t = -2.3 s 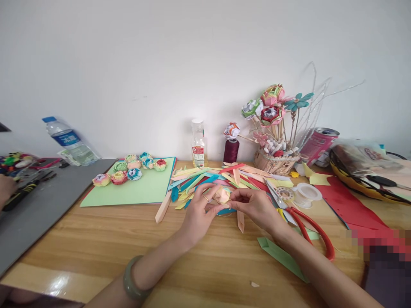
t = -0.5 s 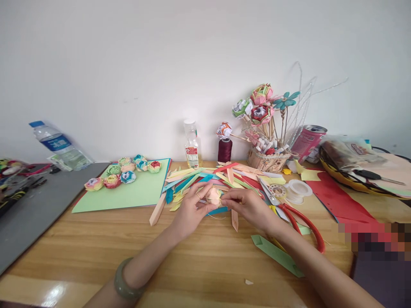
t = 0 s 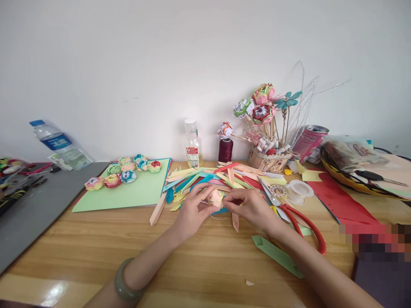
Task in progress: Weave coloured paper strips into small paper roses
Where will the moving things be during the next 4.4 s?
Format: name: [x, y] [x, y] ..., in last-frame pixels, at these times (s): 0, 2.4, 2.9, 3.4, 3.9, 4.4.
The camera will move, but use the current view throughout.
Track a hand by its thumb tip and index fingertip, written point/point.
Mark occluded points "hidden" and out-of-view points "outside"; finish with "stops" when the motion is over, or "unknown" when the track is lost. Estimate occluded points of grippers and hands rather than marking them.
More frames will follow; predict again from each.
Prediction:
multicoloured paper rose with peach base and teal centre: [215, 198] [215, 198] [216, 200] [220, 200] [207, 187] [211, 194]
left hand: [218, 207]/[218, 186] [215, 204]/[214, 187] [218, 207]/[217, 189] [220, 211]/[219, 188] [207, 196]/[204, 178] [215, 203]/[213, 183]

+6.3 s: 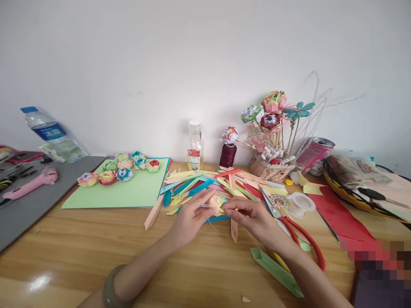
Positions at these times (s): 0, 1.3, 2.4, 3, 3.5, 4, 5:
left hand: [215, 210]/[218, 191] [219, 214]/[218, 193] [219, 215]/[218, 194] [220, 218]/[220, 194] [219, 219]/[222, 194] [217, 215]/[219, 192] [217, 216]/[221, 194]

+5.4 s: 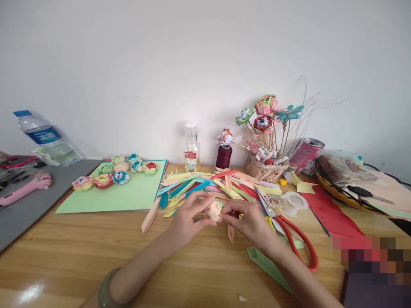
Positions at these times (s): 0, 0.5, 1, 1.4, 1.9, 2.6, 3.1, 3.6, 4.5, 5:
multicoloured paper rose with peach base and teal centre: [215, 210] [213, 208] [213, 207] [215, 211] [215, 211] [208, 222] [207, 225] [207, 228] [208, 230] [204, 211]
left hand: [214, 222]/[218, 197] [215, 220]/[217, 195] [214, 219]/[216, 194] [215, 222]/[218, 197] [218, 225]/[218, 196] [207, 199]/[215, 215] [205, 198]/[216, 217] [207, 203]/[221, 228] [209, 206]/[221, 230] [199, 194]/[212, 200]
right hand: [218, 214]/[220, 220] [217, 212]/[218, 218] [217, 212]/[217, 217] [217, 215]/[220, 221] [214, 215]/[222, 220] [217, 217]/[210, 215] [214, 215]/[212, 223] [212, 210]/[214, 222] [208, 214]/[208, 218] [214, 214]/[213, 218]

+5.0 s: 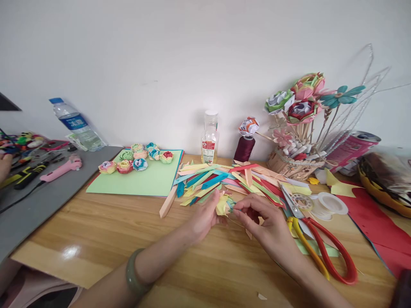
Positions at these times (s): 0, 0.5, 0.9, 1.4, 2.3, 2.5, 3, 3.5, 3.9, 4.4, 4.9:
multicoloured paper rose with peach base and teal centre: [224, 205] [230, 200] [233, 198] [233, 200] [234, 202] [234, 202] [233, 200] [233, 200] [232, 201] [234, 202] [235, 204]
left hand: [219, 187]/[232, 194] [235, 206]/[233, 185] [237, 212]/[231, 181] [237, 216]/[230, 181] [239, 215]/[231, 182] [240, 217]/[231, 182] [239, 213]/[230, 182] [235, 214]/[232, 182] [235, 213]/[231, 182] [236, 215]/[234, 184] [236, 217]/[238, 186]
right hand: [236, 210]/[234, 213] [243, 208]/[240, 210] [243, 203]/[241, 208] [245, 204]/[243, 213] [244, 204]/[244, 215] [245, 204]/[245, 214] [246, 204]/[243, 209] [244, 206]/[242, 211] [243, 208]/[241, 212] [243, 211]/[244, 216] [245, 211]/[243, 217]

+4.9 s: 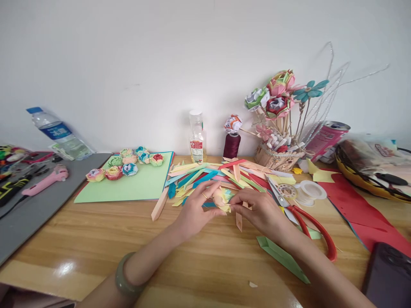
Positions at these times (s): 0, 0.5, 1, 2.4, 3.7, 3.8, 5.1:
multicoloured paper rose with peach base and teal centre: [223, 199] [224, 201] [222, 197] [223, 198] [222, 199] [222, 199] [216, 217]
left hand: [225, 211]/[224, 181] [227, 217]/[226, 185] [225, 213]/[223, 180] [228, 216]/[225, 182] [230, 218]/[226, 185] [230, 217]/[226, 184] [216, 192]/[223, 217]
right hand: [233, 204]/[232, 210] [229, 206]/[234, 212] [231, 204]/[228, 211] [231, 206]/[228, 212] [230, 206]/[232, 211] [230, 205]/[232, 210] [225, 209]/[224, 212]

